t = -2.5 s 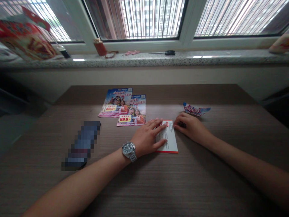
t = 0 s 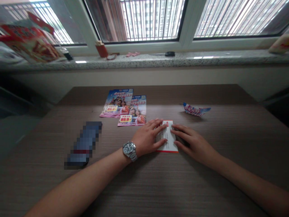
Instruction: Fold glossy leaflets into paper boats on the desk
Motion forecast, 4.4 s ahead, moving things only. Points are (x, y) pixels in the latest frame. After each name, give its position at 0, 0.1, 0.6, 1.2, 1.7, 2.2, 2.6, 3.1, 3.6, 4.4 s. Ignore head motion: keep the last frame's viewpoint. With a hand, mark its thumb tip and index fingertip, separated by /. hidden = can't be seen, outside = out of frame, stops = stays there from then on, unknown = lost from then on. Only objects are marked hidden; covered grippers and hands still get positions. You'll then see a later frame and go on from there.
left hand: (167, 141)/(168, 126) (167, 141)/(168, 126) (165, 140)/(167, 125) (167, 155)/(169, 139) (166, 153)/(169, 139) (166, 154)/(169, 140) (166, 152)/(170, 142) (166, 151)/(169, 140) (164, 143)/(169, 141) (163, 135)/(165, 127)
right hand: (177, 142)/(169, 132) (176, 143)/(170, 132) (176, 142)/(170, 133) (177, 142)/(171, 132) (180, 149)/(173, 139) (180, 152)/(172, 143) (181, 151)/(173, 144) (182, 143)/(176, 144) (182, 141)/(176, 139) (179, 138)/(179, 141)

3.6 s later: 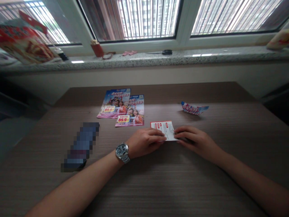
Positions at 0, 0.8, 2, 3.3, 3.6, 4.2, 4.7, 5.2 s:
left hand: (163, 143)/(167, 141) (161, 135)/(163, 127) (169, 151)/(173, 138) (169, 152)/(173, 135) stops
right hand: (180, 141)/(174, 138) (177, 137)/(177, 140) (177, 137)/(170, 131) (173, 128)/(173, 126) stops

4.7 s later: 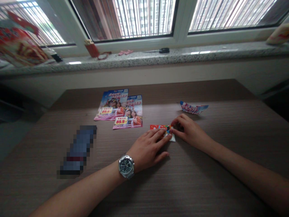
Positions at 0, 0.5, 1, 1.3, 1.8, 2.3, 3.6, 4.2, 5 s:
red and white glossy leaflet: (162, 133) (162, 133) (162, 133) (162, 133) (162, 133) (162, 140) (162, 139) (162, 140) (164, 135)
left hand: (169, 154)/(173, 136) (169, 155)/(172, 136) (169, 154)/(172, 136) (169, 154)/(172, 136) (168, 153)/(172, 137) (161, 136)/(164, 133) (158, 134)/(161, 131) (160, 135)/(163, 131) (156, 131)/(157, 126)
right hand: (171, 129)/(172, 127) (172, 128)/(173, 127) (172, 127)/(172, 127) (171, 127)/(170, 125) (172, 130)/(170, 129) (171, 135)/(169, 135) (170, 131)/(169, 132) (171, 131)/(170, 133) (175, 127)/(175, 129)

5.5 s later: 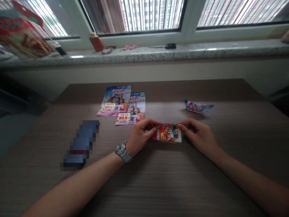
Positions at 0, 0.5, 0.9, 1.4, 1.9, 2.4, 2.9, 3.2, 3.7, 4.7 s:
left hand: (158, 128)/(161, 125) (158, 127)/(162, 128) (159, 127)/(161, 127) (158, 128)/(161, 127) (158, 128)/(160, 129) (159, 128)/(163, 128) (160, 131)/(164, 129) (160, 131)/(164, 128) (159, 130)/(163, 129) (164, 153)/(171, 139)
right hand: (179, 126)/(178, 127) (175, 128)/(175, 129) (175, 128)/(174, 129) (175, 127)/(174, 129) (175, 128)/(174, 129) (175, 128)/(174, 129) (175, 128)/(173, 128) (174, 137)/(168, 130) (174, 140)/(167, 131) (173, 140)/(167, 131)

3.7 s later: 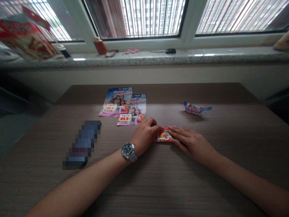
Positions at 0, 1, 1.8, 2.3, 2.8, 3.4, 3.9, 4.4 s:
left hand: (160, 131)/(163, 129) (165, 153)/(171, 139) (152, 155)/(162, 141) (157, 157)/(164, 141) (166, 153)/(169, 136) (162, 142)/(164, 138) (162, 139)/(167, 136) (161, 140)/(165, 128)
right hand: (174, 140)/(167, 131) (173, 140)/(167, 132) (176, 140)/(167, 132) (177, 141)/(168, 132) (177, 141)/(170, 134) (183, 137)/(174, 131) (181, 142)/(171, 138) (179, 143)/(173, 140)

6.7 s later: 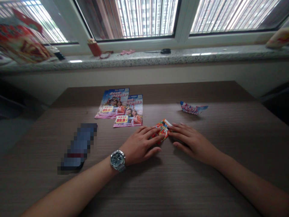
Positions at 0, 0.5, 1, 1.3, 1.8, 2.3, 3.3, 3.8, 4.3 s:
right hand: (176, 143)/(167, 134) (174, 143)/(166, 133) (170, 132)/(169, 131) (168, 129)/(168, 129) (169, 136)/(170, 137) (171, 141)/(172, 142) (166, 120)/(167, 122) (166, 120)/(167, 122) (168, 134)/(169, 134)

